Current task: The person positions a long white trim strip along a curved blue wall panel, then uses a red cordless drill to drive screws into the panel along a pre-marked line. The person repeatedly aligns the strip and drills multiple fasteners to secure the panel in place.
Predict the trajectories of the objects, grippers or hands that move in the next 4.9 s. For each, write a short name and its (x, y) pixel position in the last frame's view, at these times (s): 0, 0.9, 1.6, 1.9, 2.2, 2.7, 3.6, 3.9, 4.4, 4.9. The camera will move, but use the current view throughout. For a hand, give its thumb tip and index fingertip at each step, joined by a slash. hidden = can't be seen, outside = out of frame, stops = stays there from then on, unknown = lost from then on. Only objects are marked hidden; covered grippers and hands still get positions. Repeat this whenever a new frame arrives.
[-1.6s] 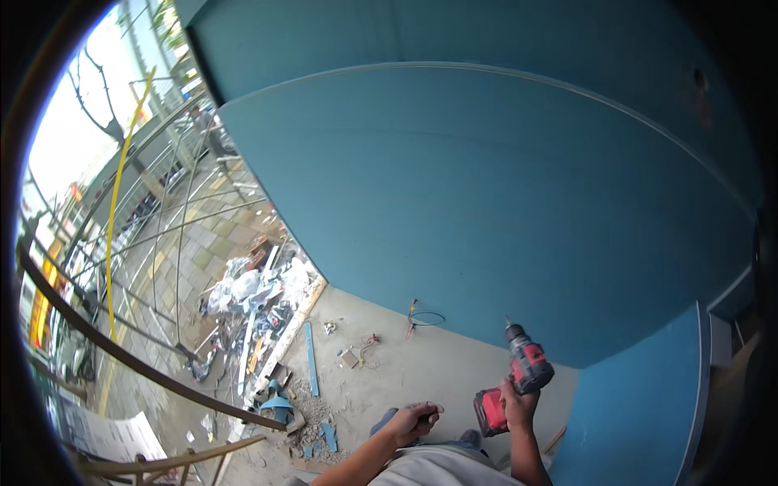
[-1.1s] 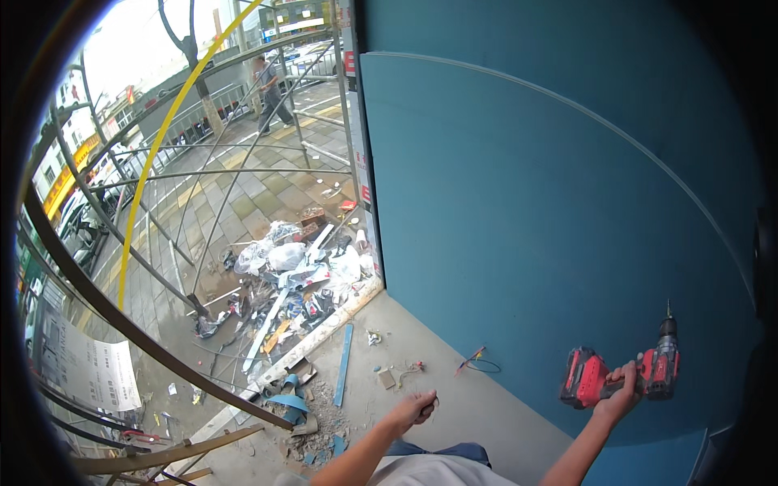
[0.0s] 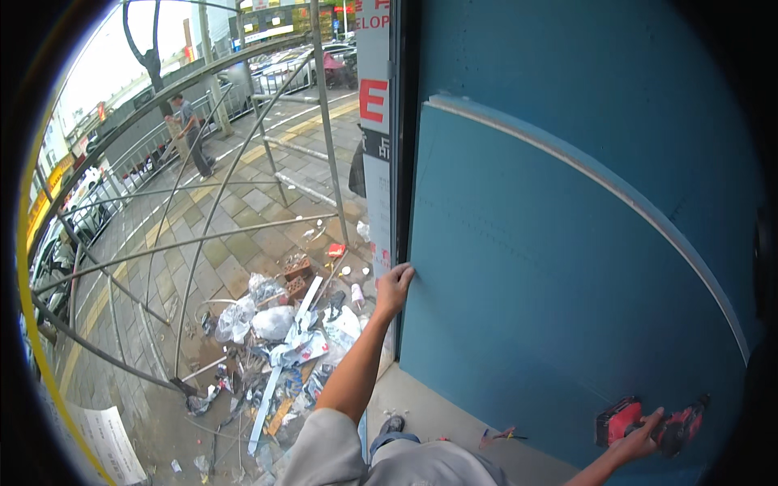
red and black cordless drill: (654, 426) (638, 388) (632, 386) (635, 384) (630, 387) (630, 364) (679, 475) hidden hidden hidden
large blue drywall panel: (571, 304) (565, 313) (579, 297) (585, 297) (575, 305) (719, 404) stops
left hand: (411, 268)/(409, 265) (429, 169)/(426, 153) (415, 285)/(409, 276) (414, 285)/(410, 275) (411, 292)/(406, 278) (552, 352)/(556, 345) (624, 323)/(615, 317) (711, 396)/(710, 386) unknown
right hand: (663, 407)/(652, 415) (644, 358)/(657, 366) (643, 355)/(659, 362) (647, 357)/(658, 362) (641, 358)/(651, 365) (611, 339)/(635, 360) (679, 467)/(681, 468) unknown

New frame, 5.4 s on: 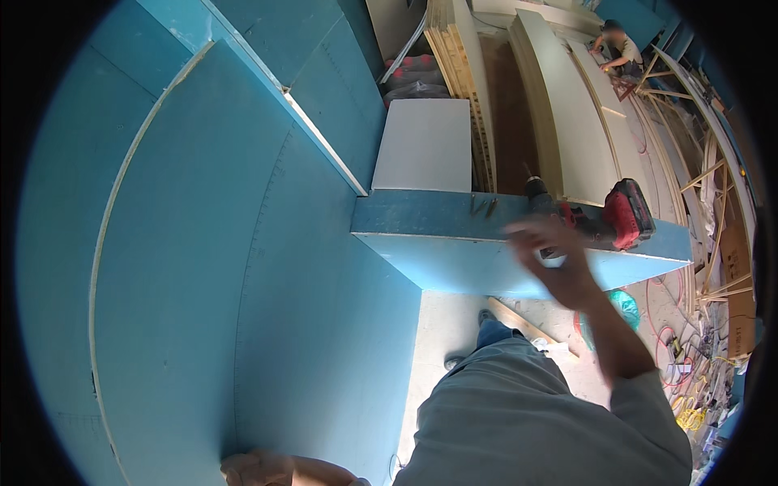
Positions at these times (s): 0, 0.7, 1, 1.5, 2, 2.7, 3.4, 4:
large blue drywall panel: (237, 389) (255, 374) (257, 393) (257, 383) (254, 381) (229, 339) (229, 364) (232, 352)
left hand: (241, 480)/(235, 469) (231, 476)/(232, 460) (123, 445)/(103, 431) (113, 412)/(104, 404) (109, 413)/(106, 411) (183, 443)/(167, 425) (178, 428)/(165, 405) (180, 429)/(163, 407)
right hand: (505, 271)/(499, 225) (345, 223)/(367, 224) (344, 232)/(355, 236) (351, 229)/(367, 229) (356, 234)/(370, 232) (355, 251)/(355, 241) (491, 195)/(483, 195) (401, 229)/(399, 225)

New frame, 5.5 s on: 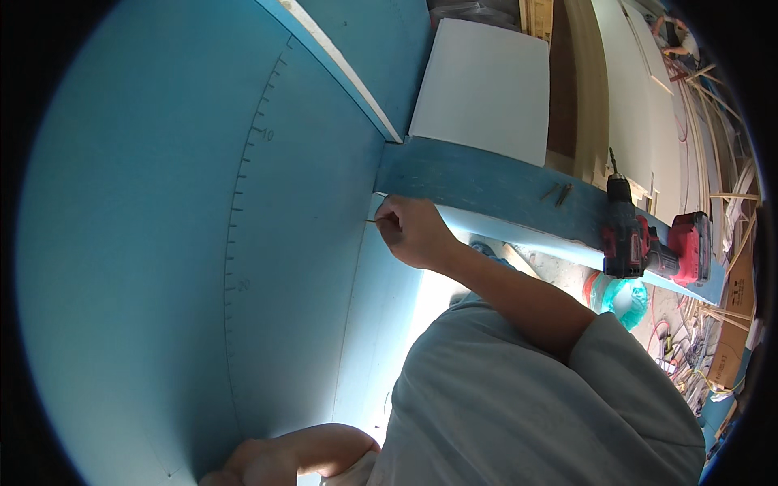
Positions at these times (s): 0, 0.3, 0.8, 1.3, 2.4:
large blue drywall panel: (231, 389) (229, 385) (215, 416) (244, 477) (244, 477)
left hand: outside outside outside (223, 467)/(212, 469) (418, 479)/(421, 472)
right hand: (385, 224)/(381, 222) (386, 222)/(383, 221) (394, 231)/(396, 216) (249, 369)/(250, 363) outside

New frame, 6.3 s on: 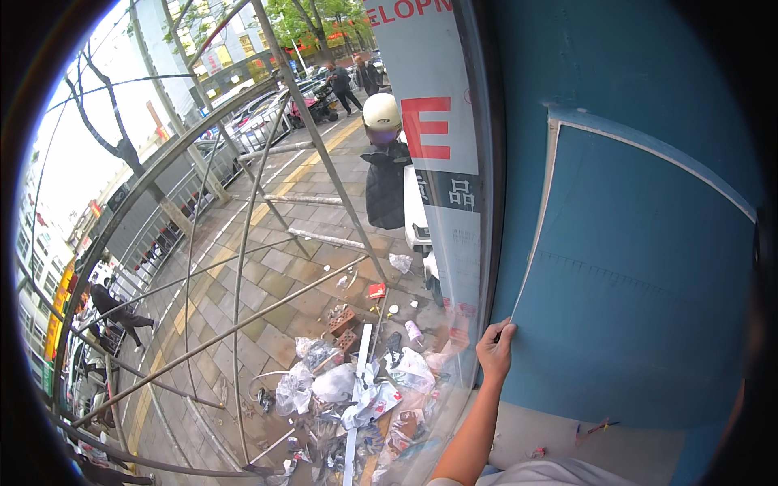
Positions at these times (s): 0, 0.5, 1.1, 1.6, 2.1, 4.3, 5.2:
large blue drywall panel: hidden (644, 301) (658, 306) (714, 328) (716, 343) (663, 314) (666, 309)

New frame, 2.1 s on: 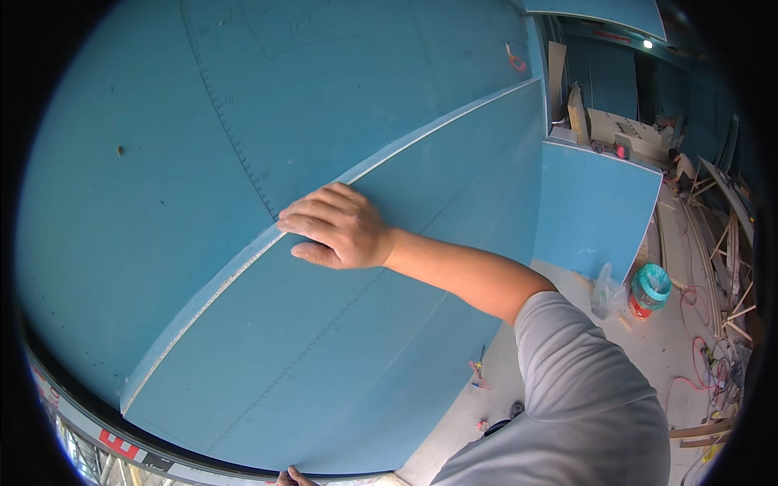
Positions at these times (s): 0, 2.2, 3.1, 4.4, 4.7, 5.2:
large blue drywall panel: (389, 298) (299, 381) (297, 375) (308, 367) (311, 367) (323, 339)
left hand: (290, 469)/(288, 472) (220, 445)/(195, 442) (224, 440)/(210, 429) (292, 460)/(283, 458) (298, 457)/(287, 455) (283, 462)/(278, 459)
right hand: (293, 251)/(286, 225) (342, 186)/(327, 176) (338, 186)/(323, 179) (340, 181)/(322, 172) (345, 175)/(327, 166) (327, 197)/(314, 194)

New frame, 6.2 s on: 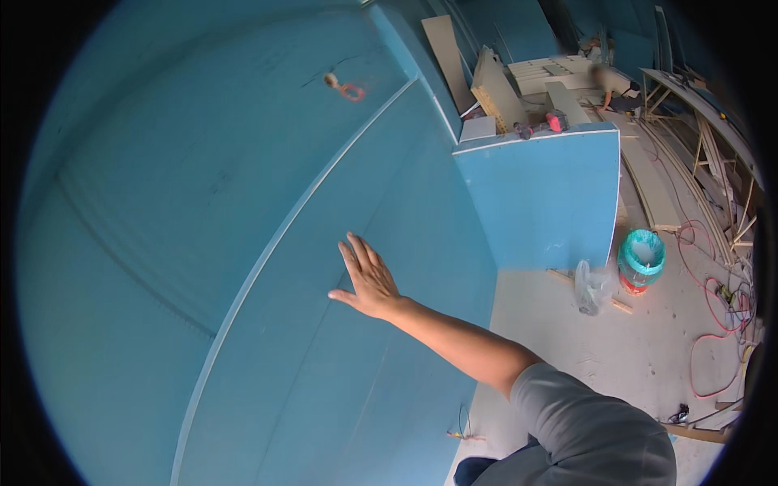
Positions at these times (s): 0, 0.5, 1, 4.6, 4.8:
large blue drywall panel: (340, 334) (340, 334) (340, 334) (416, 117) (421, 113)
left hand: outside (312, 342)/(313, 339) (335, 251)/(329, 259) unknown
right hand: (330, 297)/(340, 246) (356, 290)/(345, 251) (388, 136)/(385, 127) (394, 93)/(405, 98) (395, 91)/(406, 97)

